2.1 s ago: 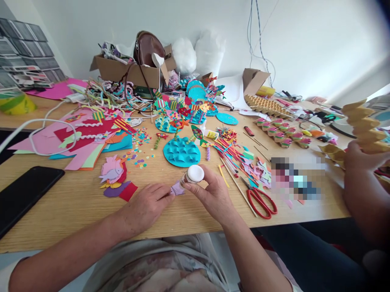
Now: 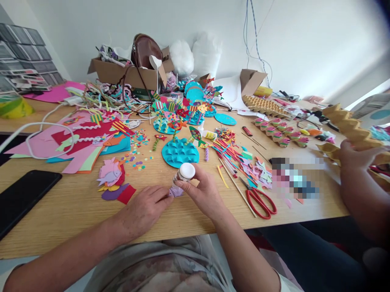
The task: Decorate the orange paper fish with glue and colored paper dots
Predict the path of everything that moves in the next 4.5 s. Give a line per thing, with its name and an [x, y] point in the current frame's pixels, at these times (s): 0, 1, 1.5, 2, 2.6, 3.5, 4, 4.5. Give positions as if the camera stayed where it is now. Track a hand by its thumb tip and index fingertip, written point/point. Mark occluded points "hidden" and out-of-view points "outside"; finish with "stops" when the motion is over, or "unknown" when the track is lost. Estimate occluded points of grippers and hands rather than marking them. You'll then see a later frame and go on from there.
glue bottle with white round end: [185, 174] [194, 177] [194, 171] [183, 175] [182, 175] [192, 179] [195, 176] [199, 170]
right hand: [176, 182]/[180, 178] [185, 186]/[189, 181] [184, 180]/[188, 176] [177, 182]/[181, 179] [174, 183]/[179, 180] [182, 189]/[187, 185] [186, 184]/[191, 179] [188, 178]/[191, 174]

